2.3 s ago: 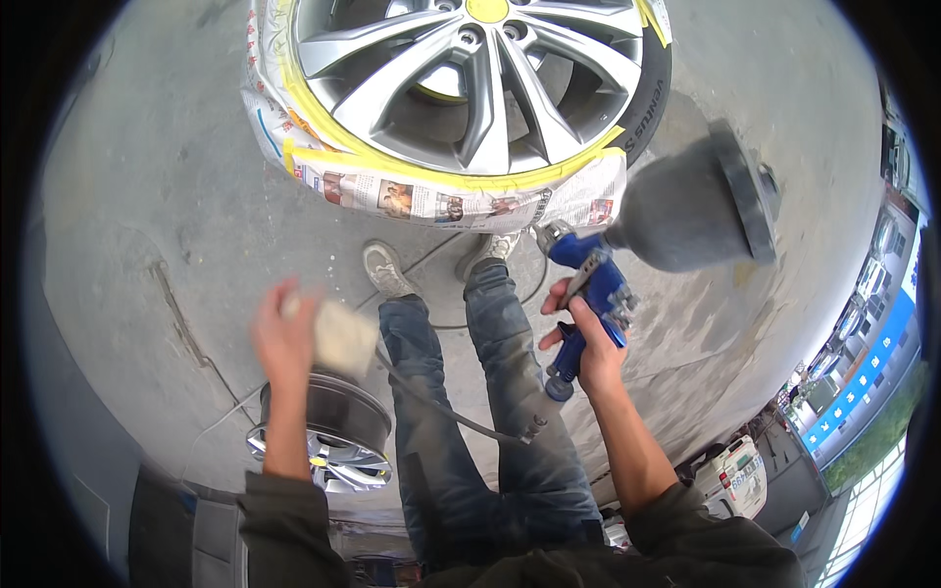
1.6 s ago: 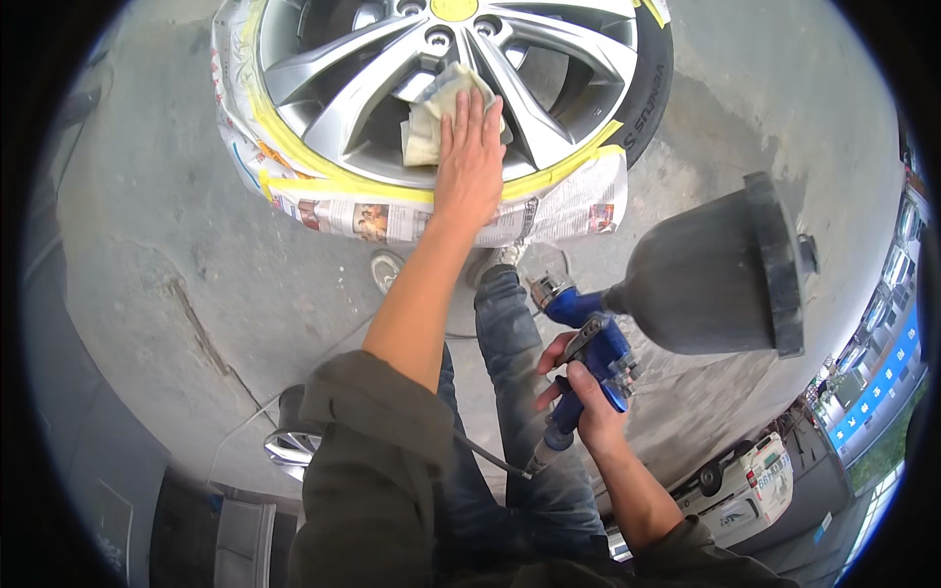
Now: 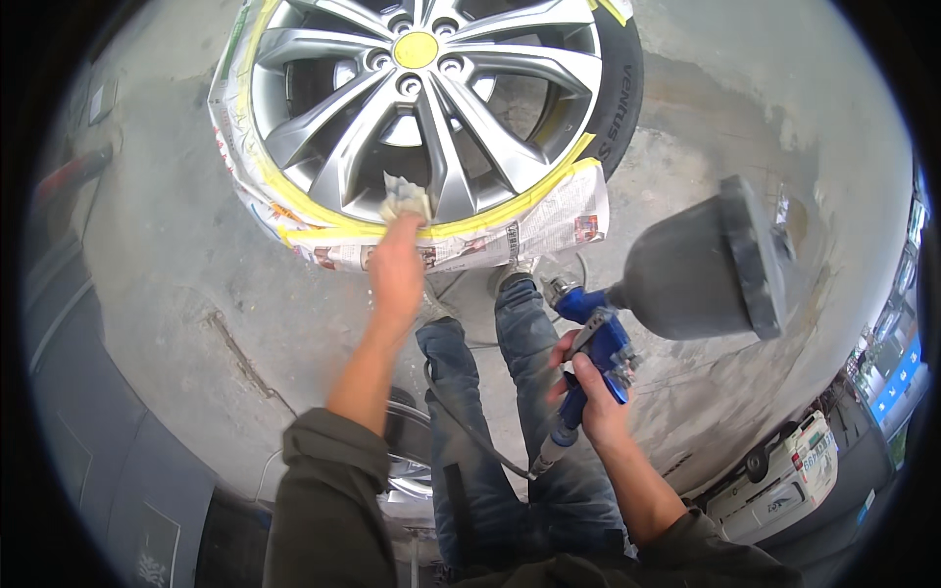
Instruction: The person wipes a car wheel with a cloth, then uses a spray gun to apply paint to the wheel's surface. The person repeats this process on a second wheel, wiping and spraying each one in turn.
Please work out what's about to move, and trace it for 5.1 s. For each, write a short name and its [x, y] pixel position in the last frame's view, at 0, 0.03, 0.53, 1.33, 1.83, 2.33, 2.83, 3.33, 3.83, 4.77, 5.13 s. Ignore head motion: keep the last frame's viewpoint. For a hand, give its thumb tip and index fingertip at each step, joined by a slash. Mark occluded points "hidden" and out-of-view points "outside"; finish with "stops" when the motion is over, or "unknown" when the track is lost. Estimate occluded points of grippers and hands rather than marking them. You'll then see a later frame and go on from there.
blue spray gun with gray cup: [606, 303] [600, 300] [579, 316] [510, 281] [485, 256] [466, 258] [564, 303] [557, 356] [645, 407] [199, 421] [139, 314]
beige wiping cloth: [406, 201] [412, 202] [472, 180] [380, 392] [412, 429] [414, 433] [415, 457] [360, 468] hidden hidden hidden
gray air hose: [465, 429] [462, 428] [457, 438] [429, 439] [412, 446] [408, 454] [400, 466] [375, 449] [251, 376] [84, 196] [76, 183]
left hand: [400, 236]/[410, 217] [416, 237]/[425, 219] [486, 226]/[492, 204] [366, 393]/[368, 384] [392, 430]/[396, 422] [393, 433]/[397, 427] [401, 444]/[404, 438] [374, 447]/[381, 432] [235, 367]/[246, 349] [89, 119]/[93, 106] [82, 117]/[90, 105]
right hand: [575, 359]/[568, 338] [570, 359]/[564, 338] [549, 371]/[545, 348] [492, 331]/[484, 321] [470, 307]/[465, 297] [450, 312]/[444, 301] [530, 352]/[528, 333] [487, 404]/[486, 366] [585, 416]/[597, 381] [152, 390]/[172, 379] [107, 303]/[121, 290]

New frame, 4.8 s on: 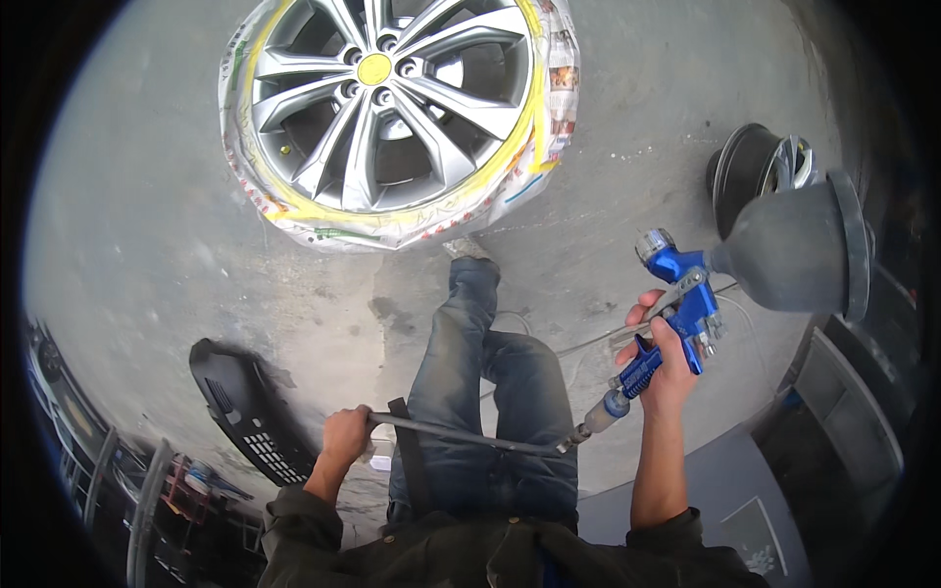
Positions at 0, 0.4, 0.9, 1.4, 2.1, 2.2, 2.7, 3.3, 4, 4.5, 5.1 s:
blue spray gun with gray cup: [698, 266] [580, 319] [497, 231] [535, 200] [482, 242] [481, 245] [434, 262] [397, 267] [403, 339] [336, 279] [358, 272]
gray air hose: [448, 434] [431, 442] [418, 426] [412, 406] [396, 422] [394, 425] [368, 425] [339, 426] [265, 413] [219, 375] [231, 359]
left hand: [377, 422]/[366, 419] [370, 430]/[363, 420] [357, 425]/[344, 420] [341, 412]/[332, 407] [329, 408]/[324, 404] [326, 409]/[323, 406] [304, 404]/[312, 400] [287, 415]/[284, 408] [208, 397]/[209, 386] [161, 353]/[162, 350] [174, 340]/[178, 336]
right hand: [657, 321]/[652, 293] [556, 367]/[550, 346] [487, 275]/[486, 258] [508, 244]/[513, 231] [465, 284]/[469, 269] [461, 287]/[467, 271] [417, 303]/[423, 288] [382, 307]/[385, 295] [372, 365]/[376, 347] [309, 304]/[321, 290] [324, 293]/[334, 284]

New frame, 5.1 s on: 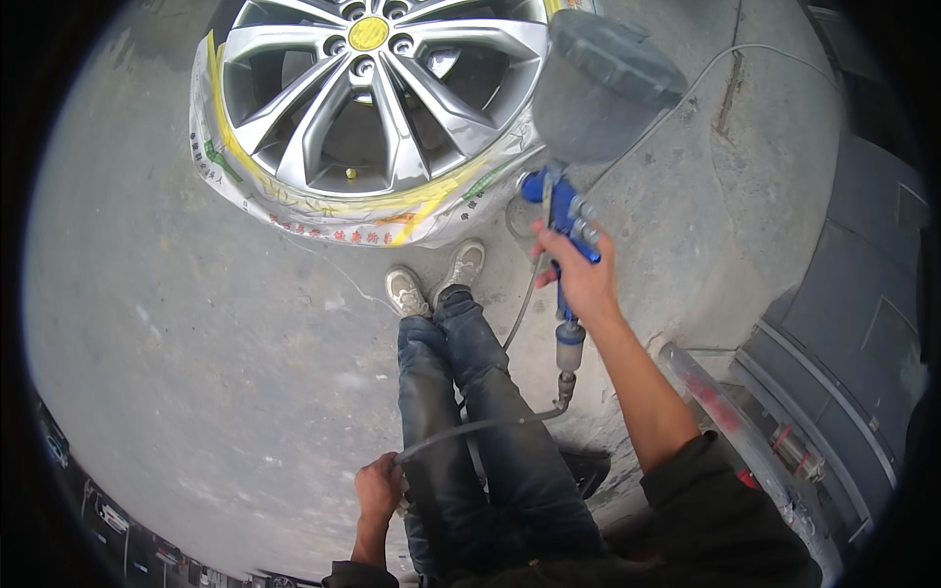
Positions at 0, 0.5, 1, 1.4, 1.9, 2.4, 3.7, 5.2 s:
blue spray gun with gray cup: [556, 178] [618, 113] [542, 204] [479, 223] [512, 211] [412, 225] [378, 222] [292, 209]
beige wiping cloth: hidden hidden hidden hidden hidden [347, 501] [327, 469] [328, 469]
gray air hose: [470, 426] [507, 392] [448, 443] [417, 448] [415, 442] [365, 455] [346, 456] [323, 447]
left hand: [398, 467]/[398, 459] [439, 436]/[430, 440] [388, 450]/[380, 445] [364, 465]/[358, 459] [362, 465]/[359, 461] [345, 470]/[346, 470] [335, 434]/[333, 433] [335, 436]/[335, 435]
right hand: [544, 230]/[539, 218] [610, 156]/[602, 148] [536, 251]/[529, 237] [460, 275]/[459, 264] [495, 258]/[491, 246] [393, 271]/[393, 261] [357, 275]/[368, 252] [277, 262]/[279, 249]

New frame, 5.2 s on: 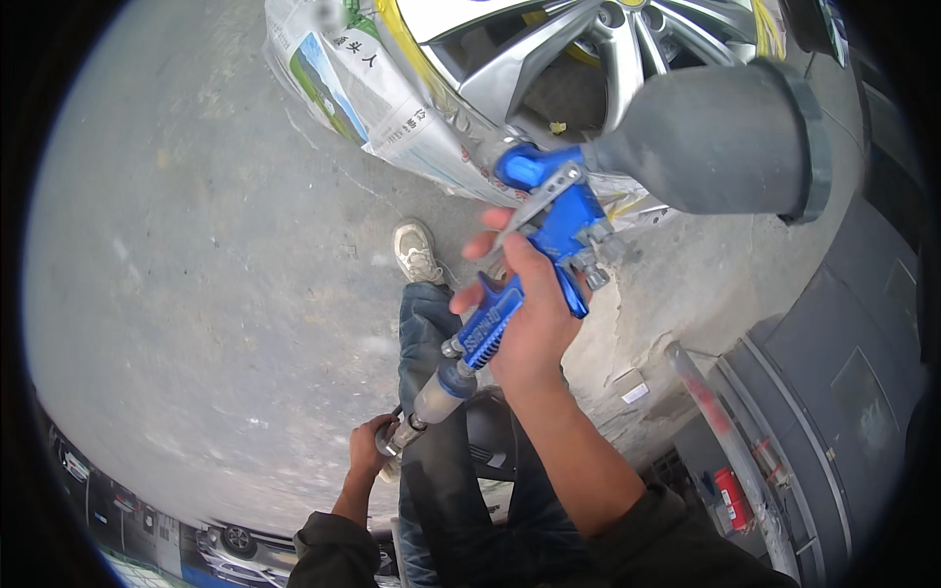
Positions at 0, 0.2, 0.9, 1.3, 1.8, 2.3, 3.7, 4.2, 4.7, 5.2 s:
blue spray gun with gray cup: [573, 165] [615, 214] [744, 190] [750, 168] [810, 231] [866, 158] [880, 130] hidden hidden hidden
beige wiping cloth: [390, 466] [386, 466] [486, 472] [656, 427] [757, 361] [784, 321] [889, 239] [898, 199] [882, 117] [862, 116]
gray air hose: [382, 440] [387, 445] [496, 454] [663, 402] [754, 335] [784, 285] [809, 293] [852, 251] [875, 170] hidden
left hand: [400, 427]/[395, 423] [400, 427]/[396, 422] [480, 437]/[475, 433] [645, 409]/[645, 403] [746, 347]/[741, 341] [773, 308]/[767, 300] [893, 205]/[881, 193] [897, 163]/[884, 149] unknown
right hand: [519, 235]/[509, 211] [564, 270]/[555, 248] [694, 264]/[680, 228] [739, 232]/[722, 209] [802, 274]/[790, 248] [860, 205]/[845, 176] [906, 201]/[861, 182] unknown

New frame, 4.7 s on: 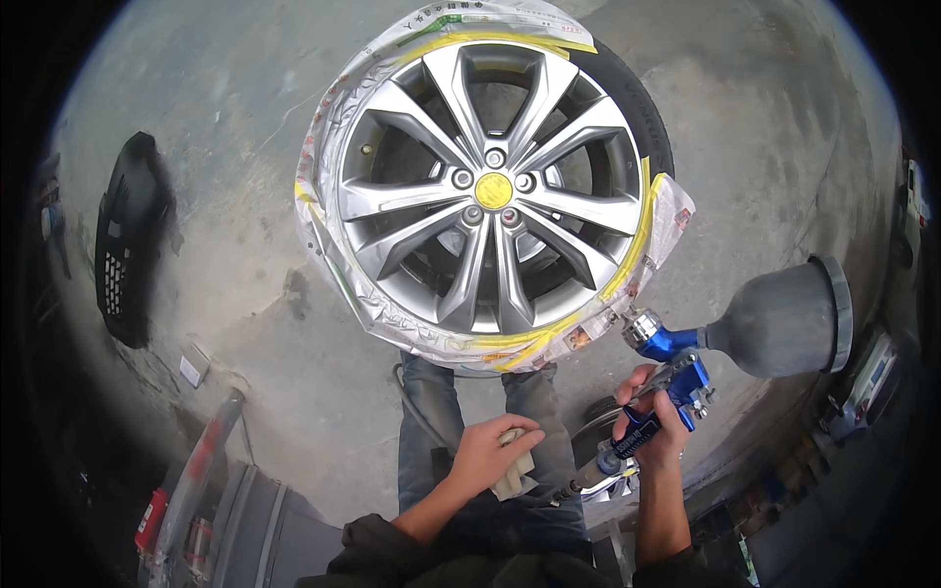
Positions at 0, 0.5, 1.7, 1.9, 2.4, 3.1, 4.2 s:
blue spray gun with gray cup: [694, 344] [636, 353] [657, 418] [674, 422] [706, 422] [740, 413] [338, 584]
beige wiping cloth: [513, 466] [492, 437] [489, 474] [503, 478] [607, 474] [671, 452] outside
gray air hose: [431, 429] [474, 483] [402, 425] [425, 424] [473, 422] [560, 425] outside
left hand: [538, 436]/[533, 428] [488, 396]/[485, 395] [516, 455]/[509, 448] [532, 458]/[527, 449] [658, 447]/[662, 398] [705, 425]/[696, 400] outside
right hand: [663, 391]/[634, 379] [613, 407]/[594, 383] [604, 472]/[610, 387] [619, 468]/[628, 388] [660, 466]/[646, 396] [707, 447]/[696, 408] outside

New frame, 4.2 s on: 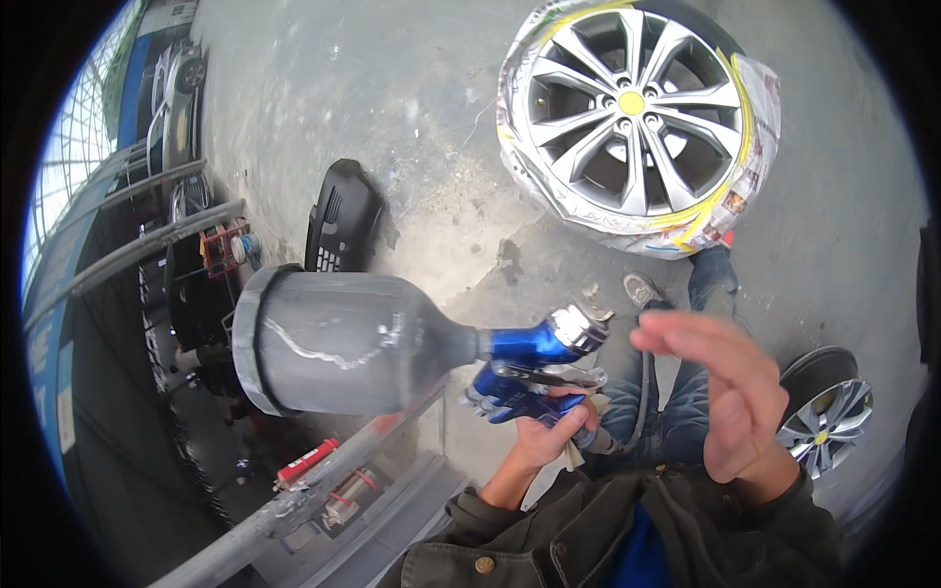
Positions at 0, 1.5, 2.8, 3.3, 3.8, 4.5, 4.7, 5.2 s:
blue spray gun with gray cup: [488, 348] [335, 484] [309, 504] [297, 478] [327, 453] [342, 384] [312, 430] [306, 453]
beige wiping cloth: [572, 445] [462, 561] hidden hidden hidden hidden hidden hidden
gray air hose: [643, 412] hidden hidden hidden [501, 509] hidden hidden hidden
left hand: [581, 413]/[574, 386] [407, 516]/[401, 504] [432, 476]/[427, 461] [451, 449]/[440, 436] [480, 430]/[467, 418] [420, 448]/[429, 424] [389, 486]/[393, 469] [387, 510]/[390, 489]
right hand: [714, 406]/[665, 327] [228, 536]/[238, 520] outside/[207, 513] [234, 559]/[166, 471] [239, 506]/[210, 459] [507, 457]/[510, 423] [749, 309]/[750, 331] [669, 332]/[645, 302]

